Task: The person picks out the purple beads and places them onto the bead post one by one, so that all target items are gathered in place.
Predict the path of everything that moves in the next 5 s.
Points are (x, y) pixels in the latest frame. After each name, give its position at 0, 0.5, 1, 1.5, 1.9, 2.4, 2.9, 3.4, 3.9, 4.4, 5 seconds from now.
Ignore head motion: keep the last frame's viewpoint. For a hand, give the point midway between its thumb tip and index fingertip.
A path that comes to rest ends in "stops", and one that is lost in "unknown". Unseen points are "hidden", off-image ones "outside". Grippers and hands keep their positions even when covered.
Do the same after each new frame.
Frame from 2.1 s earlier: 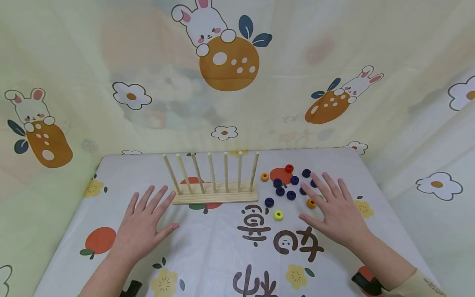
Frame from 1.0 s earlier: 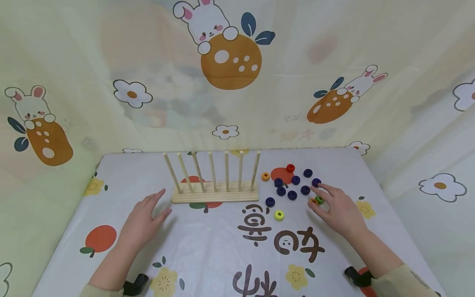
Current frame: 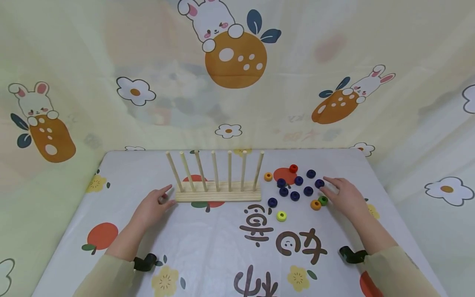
purple bead: (319, 184) (319, 184) (319, 183) (320, 183) (321, 178) (319, 176) (313, 171) (303, 166) (295, 161) (284, 155) (270, 149)
right hand: (326, 182) (325, 182) (324, 183) (325, 183) (326, 179) (324, 178) (318, 173) (309, 167) (301, 162) (291, 156) (277, 150)

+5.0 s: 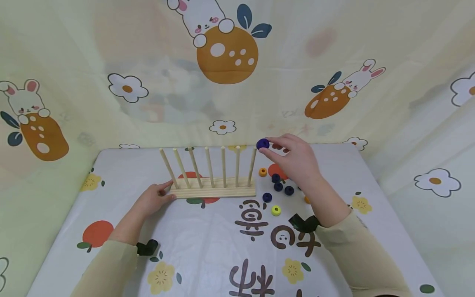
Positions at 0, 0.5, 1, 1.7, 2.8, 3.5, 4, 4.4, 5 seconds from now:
purple bead: (263, 144) (256, 145) (255, 146) (248, 184) stops
right hand: (270, 146) (265, 147) (262, 147) (261, 147) (280, 156) (302, 174) (308, 182) stops

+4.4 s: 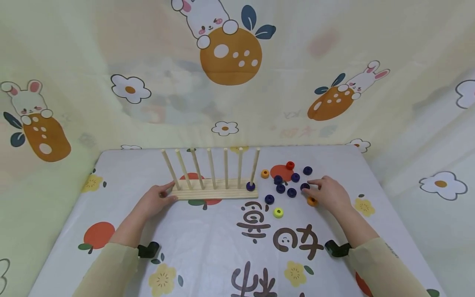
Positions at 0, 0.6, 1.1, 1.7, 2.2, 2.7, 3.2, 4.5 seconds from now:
purple bead: (305, 187) (305, 187) (305, 182) (301, 175) (297, 170) (289, 164) (277, 155) (260, 147)
right hand: (311, 186) (310, 187) (310, 182) (308, 176) (303, 170) (296, 164) (284, 156) (266, 148)

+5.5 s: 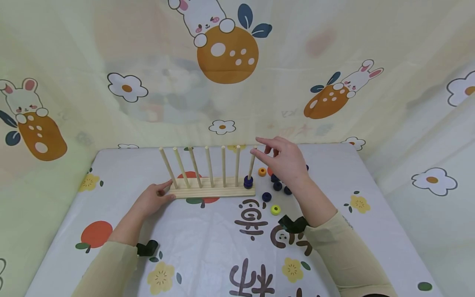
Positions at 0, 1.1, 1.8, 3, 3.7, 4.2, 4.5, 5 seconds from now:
purple bead: (266, 196) (266, 196) (266, 196) (267, 196) (267, 195) (268, 191) (268, 187) (268, 179)
right hand: (261, 146) (268, 166) (271, 185) (274, 196) (274, 194) (275, 190) (276, 187) (275, 178)

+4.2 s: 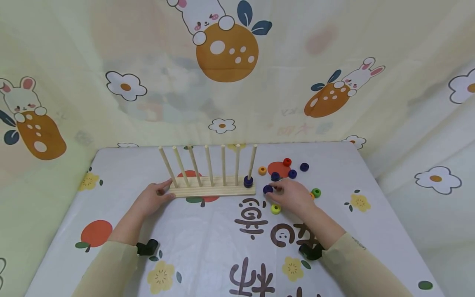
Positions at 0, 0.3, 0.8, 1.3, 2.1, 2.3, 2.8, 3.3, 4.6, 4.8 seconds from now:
purple bead: (268, 190) (268, 186) (268, 178) (266, 170) (266, 153) (267, 149) (262, 144) (259, 144) (249, 176) (249, 176)
right hand: (275, 189) (276, 186) (276, 177) (274, 171) (274, 154) (275, 149) (270, 146) (267, 146) (262, 147) (263, 147)

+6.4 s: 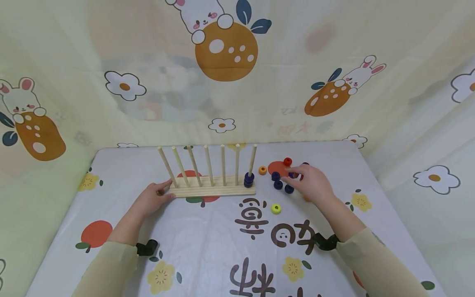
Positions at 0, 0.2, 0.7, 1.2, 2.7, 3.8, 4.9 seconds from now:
purple bead: (289, 188) (289, 188) (289, 188) (289, 188) (290, 181) (280, 164) (265, 144)
right hand: (291, 175) (294, 179) (296, 185) (294, 187) (297, 182) (287, 167) (271, 146)

